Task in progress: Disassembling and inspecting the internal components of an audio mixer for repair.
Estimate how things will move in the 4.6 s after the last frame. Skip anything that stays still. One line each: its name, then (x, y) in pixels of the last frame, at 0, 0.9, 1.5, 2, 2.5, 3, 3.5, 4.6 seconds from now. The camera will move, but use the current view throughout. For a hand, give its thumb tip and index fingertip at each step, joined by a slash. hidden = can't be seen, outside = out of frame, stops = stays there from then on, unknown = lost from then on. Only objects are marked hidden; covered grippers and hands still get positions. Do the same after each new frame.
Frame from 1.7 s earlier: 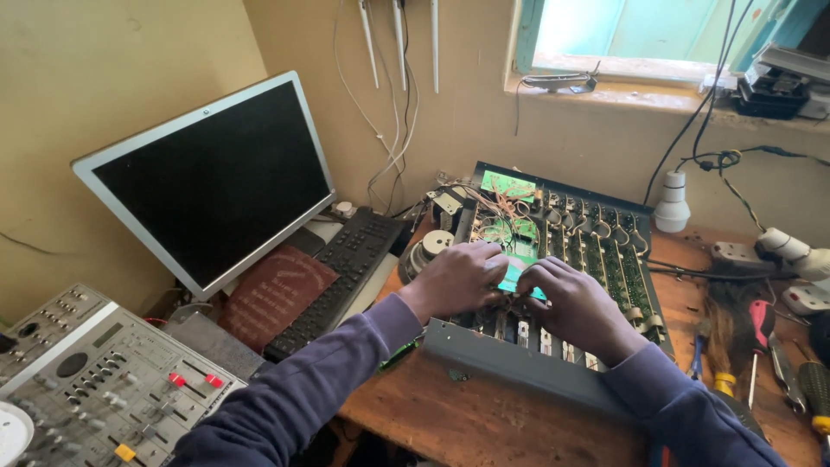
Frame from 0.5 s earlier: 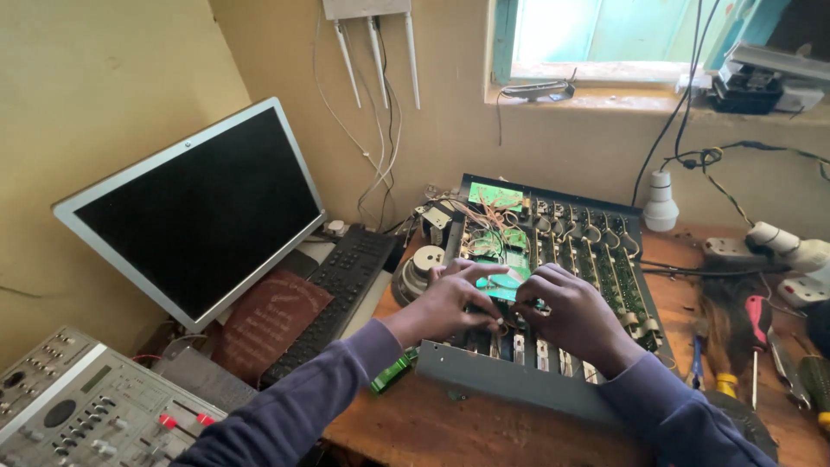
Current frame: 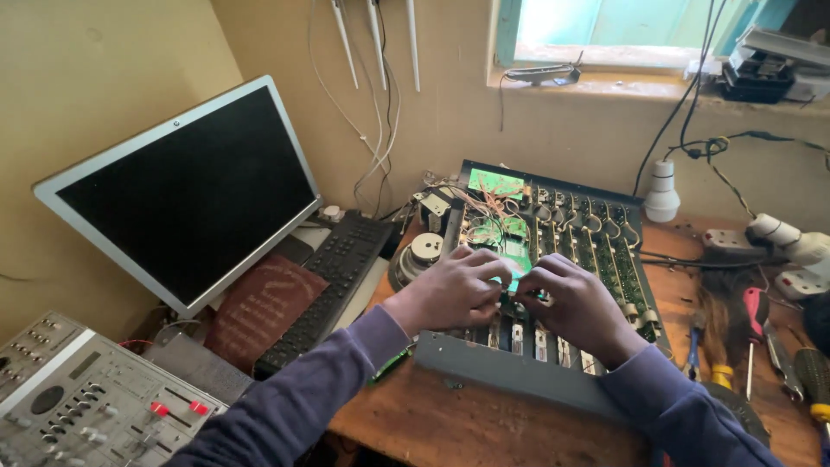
left hand: (502, 303)/(486, 298) (498, 312)/(493, 306) (497, 309)/(492, 303) (489, 288)/(485, 281) (493, 293)/(491, 281) (492, 296)/(498, 281) (492, 294)/(490, 283) (476, 302)/(481, 296)
right hand: (518, 296)/(520, 293) (500, 327)/(505, 319) (499, 314)/(502, 312) (497, 303)/(502, 310) (506, 306)/(505, 313) (503, 301)/(507, 313) (509, 298)/(515, 309) (520, 302)/(517, 282)

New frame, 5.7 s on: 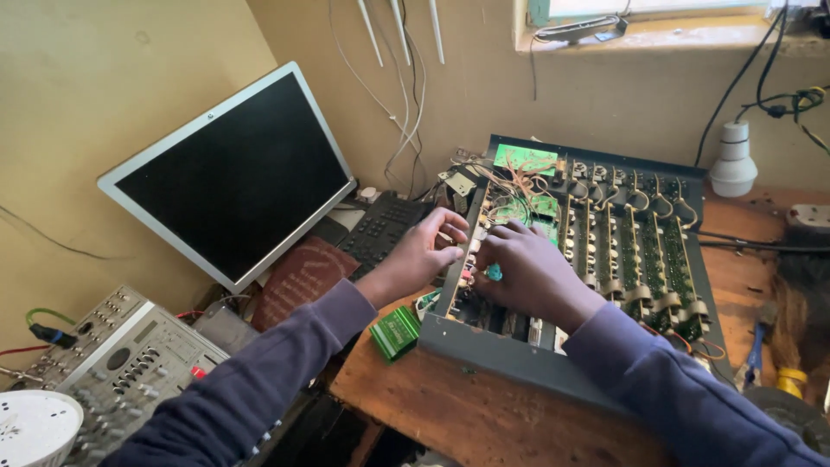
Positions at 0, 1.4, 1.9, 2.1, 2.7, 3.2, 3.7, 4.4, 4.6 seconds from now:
left hand: (461, 253)/(465, 228) (465, 276)/(461, 245) (463, 277)/(457, 252) (461, 276)/(456, 252) (465, 277)/(455, 249) (469, 273)/(464, 242) (471, 257)/(478, 246) (473, 258)/(469, 255) (469, 263)/(471, 247)
right hand: (473, 284)/(484, 272) (474, 275)/(482, 270) (476, 271)/(483, 272) (479, 267)/(486, 268) stops

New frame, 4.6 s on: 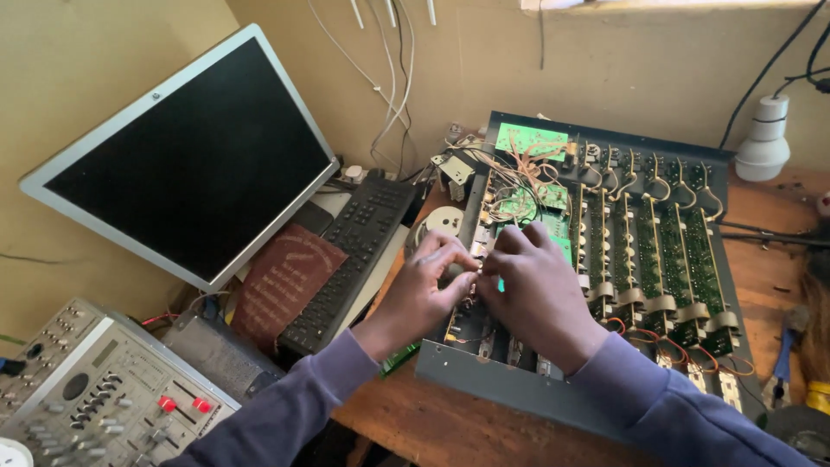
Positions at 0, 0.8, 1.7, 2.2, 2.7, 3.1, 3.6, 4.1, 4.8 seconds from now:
left hand: (471, 279)/(473, 260) (465, 300)/(453, 260) (467, 302)/(458, 273) stops

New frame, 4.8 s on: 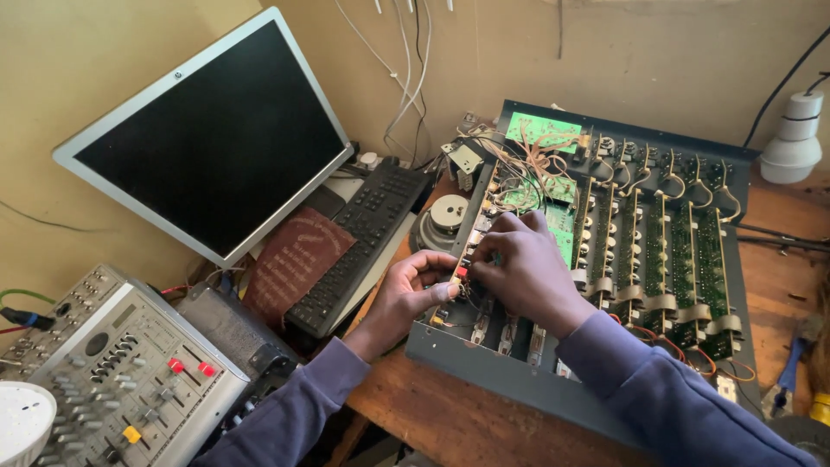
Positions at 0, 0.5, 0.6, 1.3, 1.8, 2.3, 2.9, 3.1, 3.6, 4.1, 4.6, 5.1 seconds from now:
pink and black screwdriver: hidden hidden hidden hidden outside outside outside outside outside outside (615, 182) (611, 176)
green circuit board with ribbon cable: (560, 244) (560, 244) (560, 244) (560, 244) (560, 244) (535, 264) (539, 270) (538, 271) (541, 277) stops
left hand: (457, 288)/(456, 262) (459, 290)/(457, 265) (458, 289)/(454, 263) (448, 262)/(446, 234) (467, 273)/(454, 244) (500, 312)/(501, 224) (532, 331)/(546, 248) (540, 338)/(551, 252) (541, 338)/(553, 248) (538, 333)/(549, 259) (542, 330)/(552, 255) (541, 326)/(551, 251)
right hand: (470, 270)/(480, 270) (471, 272)/(476, 271) (468, 272)/(475, 270) (562, 296)/(569, 289) (695, 387)/(710, 417) (703, 388)/(714, 429) outside outside outside outside (606, 164)/(641, 102) (600, 160)/(631, 100)

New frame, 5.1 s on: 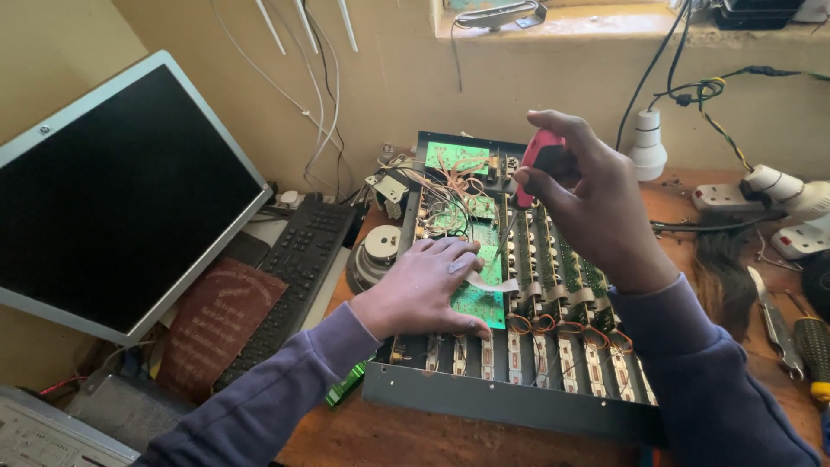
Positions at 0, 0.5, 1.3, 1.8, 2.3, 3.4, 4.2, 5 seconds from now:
pink and black screwdriver: (527, 189) (529, 192) (533, 194) (534, 195) (518, 200) (506, 194) (518, 189) (524, 197)
left hand: (490, 335)/(486, 263) (489, 334)/(484, 267) (489, 335)/(483, 266) (489, 335)/(484, 265) (490, 336)/(484, 267) (486, 345)/(478, 283) (481, 337)/(478, 281) (486, 354)/(488, 258)
right hand: (515, 176)/(531, 123) (522, 177)/(540, 124) (528, 176)/(547, 125) (525, 173)/(564, 135) (514, 207)/(516, 164) (491, 214)/(506, 174) (487, 215)/(515, 157) (497, 217)/(519, 164)

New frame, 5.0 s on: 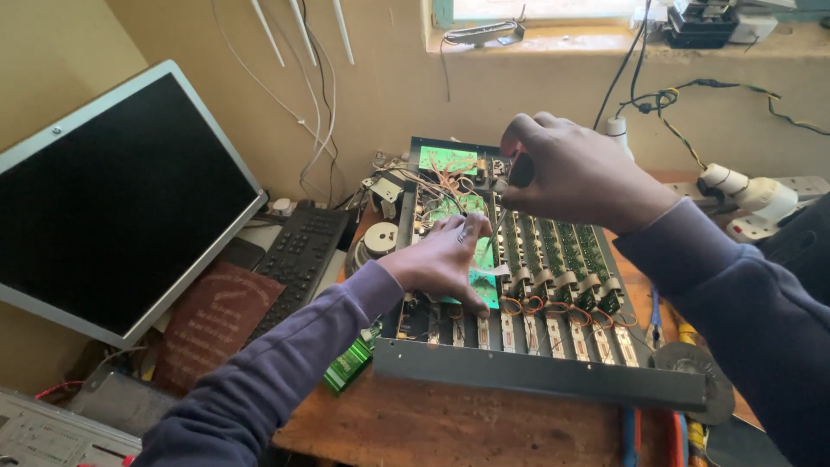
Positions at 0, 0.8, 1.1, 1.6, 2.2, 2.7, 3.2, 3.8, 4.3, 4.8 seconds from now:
pink and black screwdriver: (517, 179) (513, 194) (517, 181) (514, 191) (513, 190) (513, 182) (516, 188) (509, 196) stops
right hand: (496, 196)/(512, 151) (494, 174)/(518, 161) (494, 188)/(507, 156) (496, 184)/(518, 158) (497, 179)/(517, 154) (480, 193)/(509, 161) (491, 199)/(508, 149) (499, 177)/(519, 153) stops

